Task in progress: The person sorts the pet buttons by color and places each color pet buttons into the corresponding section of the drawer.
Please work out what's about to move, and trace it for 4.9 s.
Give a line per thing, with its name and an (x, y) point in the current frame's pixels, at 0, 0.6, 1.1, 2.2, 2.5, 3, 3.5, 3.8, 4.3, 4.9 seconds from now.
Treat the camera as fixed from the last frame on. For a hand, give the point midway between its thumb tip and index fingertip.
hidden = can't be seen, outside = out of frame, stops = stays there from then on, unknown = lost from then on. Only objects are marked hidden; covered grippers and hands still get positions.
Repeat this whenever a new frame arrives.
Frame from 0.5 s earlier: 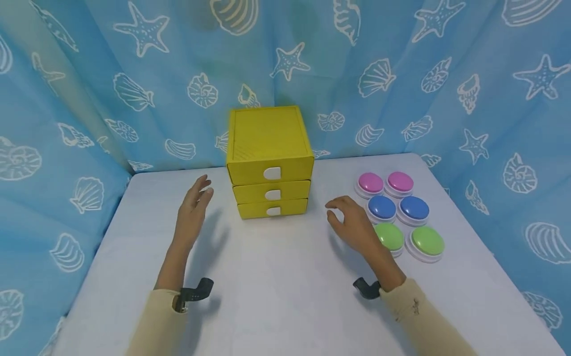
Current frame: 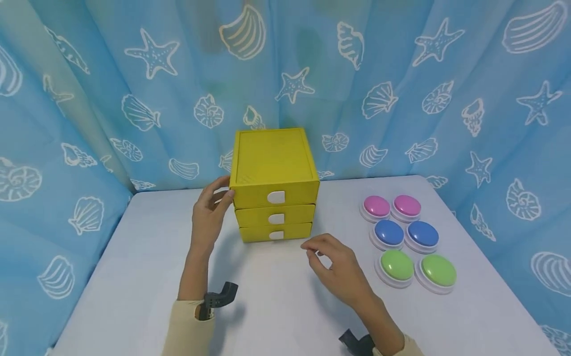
yellow drawer with white handle: (275, 195) (275, 195) (275, 195) (274, 203) (274, 203) (274, 205) (274, 207) stops
right hand: (309, 246) (291, 211) (283, 200) (287, 214) (288, 217) (288, 223) (289, 227) (288, 231) (289, 236) (341, 238)

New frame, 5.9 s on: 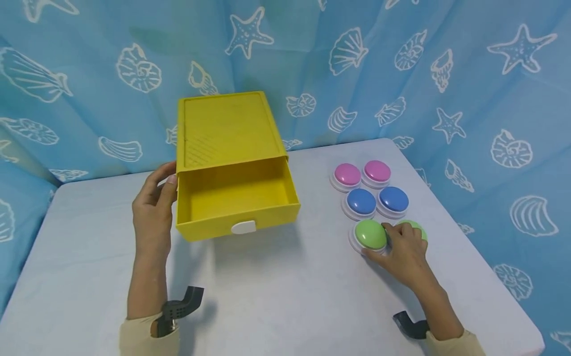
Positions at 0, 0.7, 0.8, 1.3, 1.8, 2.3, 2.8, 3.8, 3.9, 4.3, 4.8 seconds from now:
green pet button: (369, 235) (370, 231) (371, 226) (362, 200) (340, 180) (305, 174) (255, 174) (222, 203) stops
right hand: (374, 235) (373, 232) (375, 227) (368, 204) (347, 186) (312, 179) (264, 179) (264, 183) (281, 186) (347, 201) (388, 216)

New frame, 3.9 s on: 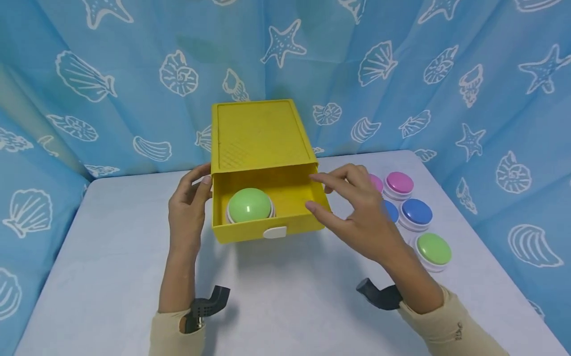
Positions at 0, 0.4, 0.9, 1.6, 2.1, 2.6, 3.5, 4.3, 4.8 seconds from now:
green pet button: (433, 250) (433, 250) (433, 250) (442, 247) (440, 250) (439, 242) (408, 218) (379, 205) (351, 199)
right hand: (314, 192) (374, 211) (413, 228) (433, 247) (434, 250) (431, 243) (407, 221) (381, 206) (360, 201)

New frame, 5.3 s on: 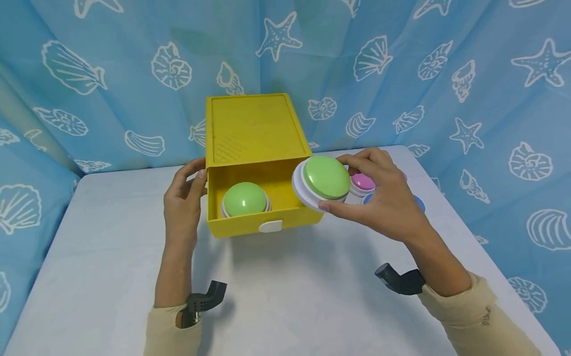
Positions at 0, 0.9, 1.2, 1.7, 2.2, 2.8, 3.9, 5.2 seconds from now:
yellow drawer with white handle: (273, 200) (273, 200) (273, 200) (267, 204) (267, 199) (265, 199) (263, 198) (261, 189)
green pet button: (324, 181) (295, 185) stops
right hand: (331, 185) (322, 219) (293, 240) (284, 231) (283, 222) (281, 218) (280, 211) (277, 198)

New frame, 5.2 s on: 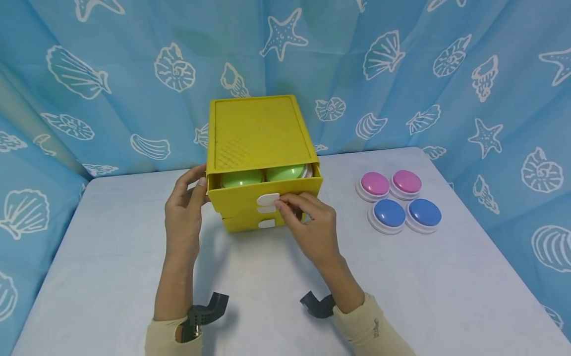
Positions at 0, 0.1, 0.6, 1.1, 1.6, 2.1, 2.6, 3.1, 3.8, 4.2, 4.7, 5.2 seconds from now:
yellow drawer with white handle: (265, 194) (265, 193) (264, 187) (264, 182) stops
yellow drawer with white handle: (263, 212) (263, 212) (263, 212) (263, 212) (263, 212) (263, 206) (267, 212) (269, 214) (270, 219) (273, 223) (273, 227) (271, 237)
right hand: (282, 204) (282, 202) (280, 196) (279, 190) (285, 198) (278, 210) (283, 225) (285, 234) (286, 244) (290, 251) (293, 259) (314, 265)

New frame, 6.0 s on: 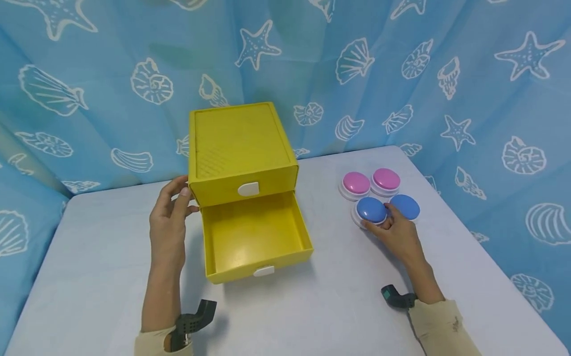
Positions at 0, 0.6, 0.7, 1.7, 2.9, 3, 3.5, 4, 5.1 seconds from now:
blue pet button: (370, 211) (370, 211) (365, 210) (321, 207) (241, 230) (234, 244) stops
right hand: (376, 212) (373, 211) (369, 211) (330, 207) (252, 228) (253, 227) (276, 229) (294, 223) (348, 217)

